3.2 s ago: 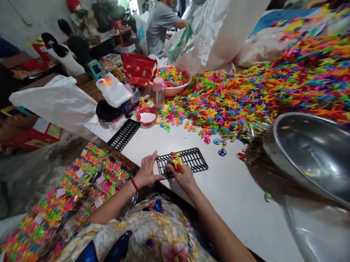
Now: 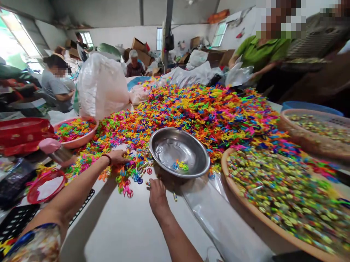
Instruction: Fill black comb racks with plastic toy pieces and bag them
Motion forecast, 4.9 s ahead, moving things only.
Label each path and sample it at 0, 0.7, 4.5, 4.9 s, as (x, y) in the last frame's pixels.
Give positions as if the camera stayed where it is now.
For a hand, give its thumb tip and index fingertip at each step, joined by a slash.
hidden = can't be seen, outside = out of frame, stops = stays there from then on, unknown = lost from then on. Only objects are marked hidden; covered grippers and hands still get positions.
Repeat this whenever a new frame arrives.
steel bowl: (179, 153) (168, 139) hidden outside
left hand: (132, 160)/(126, 156) (154, 157)/(155, 155) (143, 148)/(144, 144) (142, 147)/(139, 141)

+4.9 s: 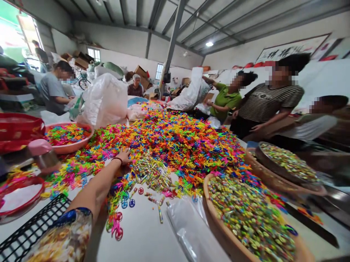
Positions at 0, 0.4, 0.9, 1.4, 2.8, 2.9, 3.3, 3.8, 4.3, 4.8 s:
orange toy bike with green and blue wheels: hidden hidden hidden (90, 222) outside outside outside outside outside (134, 230)
left hand: (133, 162)/(131, 155) (124, 170)/(123, 166) (108, 166)/(105, 169) (92, 218)/(90, 215) (100, 255)/outside (100, 255)/outside (102, 254)/outside (103, 257)/outside (106, 251)/outside (94, 208)/(94, 205)

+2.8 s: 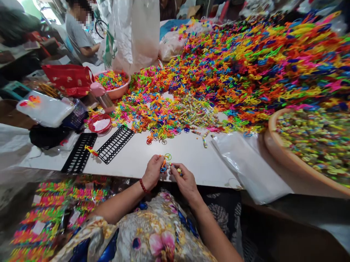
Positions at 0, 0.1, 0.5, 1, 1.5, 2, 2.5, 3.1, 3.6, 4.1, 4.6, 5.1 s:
orange toy bike with green and blue wheels: (165, 163) (167, 164) (169, 165) (170, 164) (171, 164) (186, 149) stops
orange toy bike with red and light blue wheels: hidden hidden hidden hidden hidden (146, 132) (154, 146) (160, 150) (169, 158) (170, 160) (193, 161) (193, 161)
left hand: (166, 155)/(164, 161) (166, 155)/(165, 162) (166, 157)/(166, 163) (167, 158)/(165, 165) (168, 156)/(166, 163) (150, 136)/(150, 134) (156, 139)/(152, 139) (160, 141)/(158, 147) (168, 149)/(166, 156) (168, 152)/(166, 159) (162, 144)/(163, 142) (148, 128)/(146, 130)
right hand: (171, 166)/(168, 166) (171, 166)/(169, 166) (172, 166)/(170, 168) (173, 166)/(171, 169) (170, 168)/(167, 171) (182, 161)/(181, 158) (169, 161)/(166, 157) (171, 159)/(168, 156) (172, 160)/(169, 161) (170, 166)/(165, 163) (205, 148)/(202, 148) (198, 144)/(197, 142)

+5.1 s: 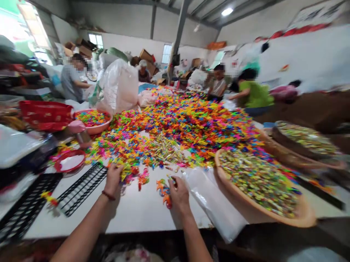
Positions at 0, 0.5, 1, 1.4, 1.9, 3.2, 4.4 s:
lime green toy bike: hidden (121, 176) (146, 202) (142, 201) (143, 199) (164, 188) (172, 177)
pink toy bike with blue wheels: hidden (129, 179) (129, 179) (129, 179) (129, 179) (130, 176) (147, 201)
left hand: (126, 165)/(123, 167) (125, 167)/(122, 169) (145, 198)/(145, 196) (144, 190)/(143, 196) (142, 188)/(141, 195) (132, 182)/(133, 181) (144, 197)/(146, 191)
right hand: (171, 180)/(170, 178) (152, 192)/(152, 189) (150, 205)/(144, 195) (149, 210)/(144, 191) (149, 200)/(146, 199) (167, 195)/(167, 192) (147, 204)/(147, 201)

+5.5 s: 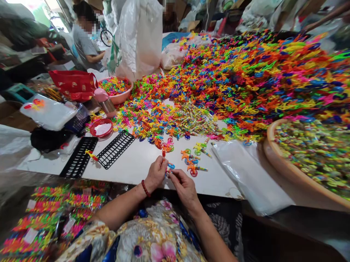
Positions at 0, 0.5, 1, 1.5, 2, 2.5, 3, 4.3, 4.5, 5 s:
pink toy bike with blue wheels: (169, 170) (188, 159) (187, 163) stops
orange toy bike with red and dark blue wheels: hidden hidden (151, 138) (150, 139) (155, 154) (161, 159) (162, 163) (170, 166) (171, 167) (193, 168)
left hand: (168, 160)/(166, 166) (158, 145)/(162, 139) (152, 133)/(148, 135) (149, 136)/(146, 134) (154, 152)/(157, 150) (163, 158)/(160, 153) (163, 154)/(161, 159) (171, 159)/(167, 164) (169, 160)/(167, 166) (167, 147)/(167, 146)
right hand: (170, 173)/(167, 173) (193, 162)/(193, 160) (197, 133)/(197, 130) (200, 130)/(197, 121) (175, 154)/(175, 151) (171, 163)/(173, 161) (169, 167)/(167, 166) (173, 166)/(174, 174) (169, 171)/(169, 180) (195, 161)/(192, 158)

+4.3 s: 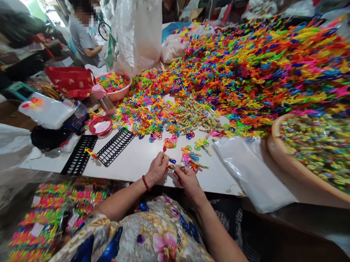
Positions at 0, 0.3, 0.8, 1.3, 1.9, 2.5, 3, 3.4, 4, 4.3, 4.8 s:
orange toy bike with red and dark blue wheels: (170, 164) (170, 165) (193, 165) hidden hidden hidden hidden hidden hidden hidden hidden
tangled pink and orange toy bikes: (170, 143) (170, 143) (168, 144) (175, 157) (167, 158) (170, 163) (170, 162) (171, 164) (173, 164) (174, 165) (177, 166)
left hand: (170, 157)/(167, 161) (169, 157)/(167, 163) (167, 144)/(167, 143) (164, 154)/(166, 155) (167, 156)/(163, 147) (169, 158)/(167, 153) (170, 164)/(165, 154) (167, 160)/(158, 154) (169, 163)/(164, 159) (169, 163)/(164, 161) (170, 164)/(167, 160)
right hand: (172, 164)/(174, 172) (169, 169)/(168, 178) (195, 158)/(192, 155) (176, 160)/(173, 160) (169, 161)/(169, 157) (178, 160)/(179, 168) (177, 162)/(177, 163) (172, 167)/(173, 159) (173, 166)/(177, 158) (173, 165)/(177, 158) (175, 166)/(178, 161)

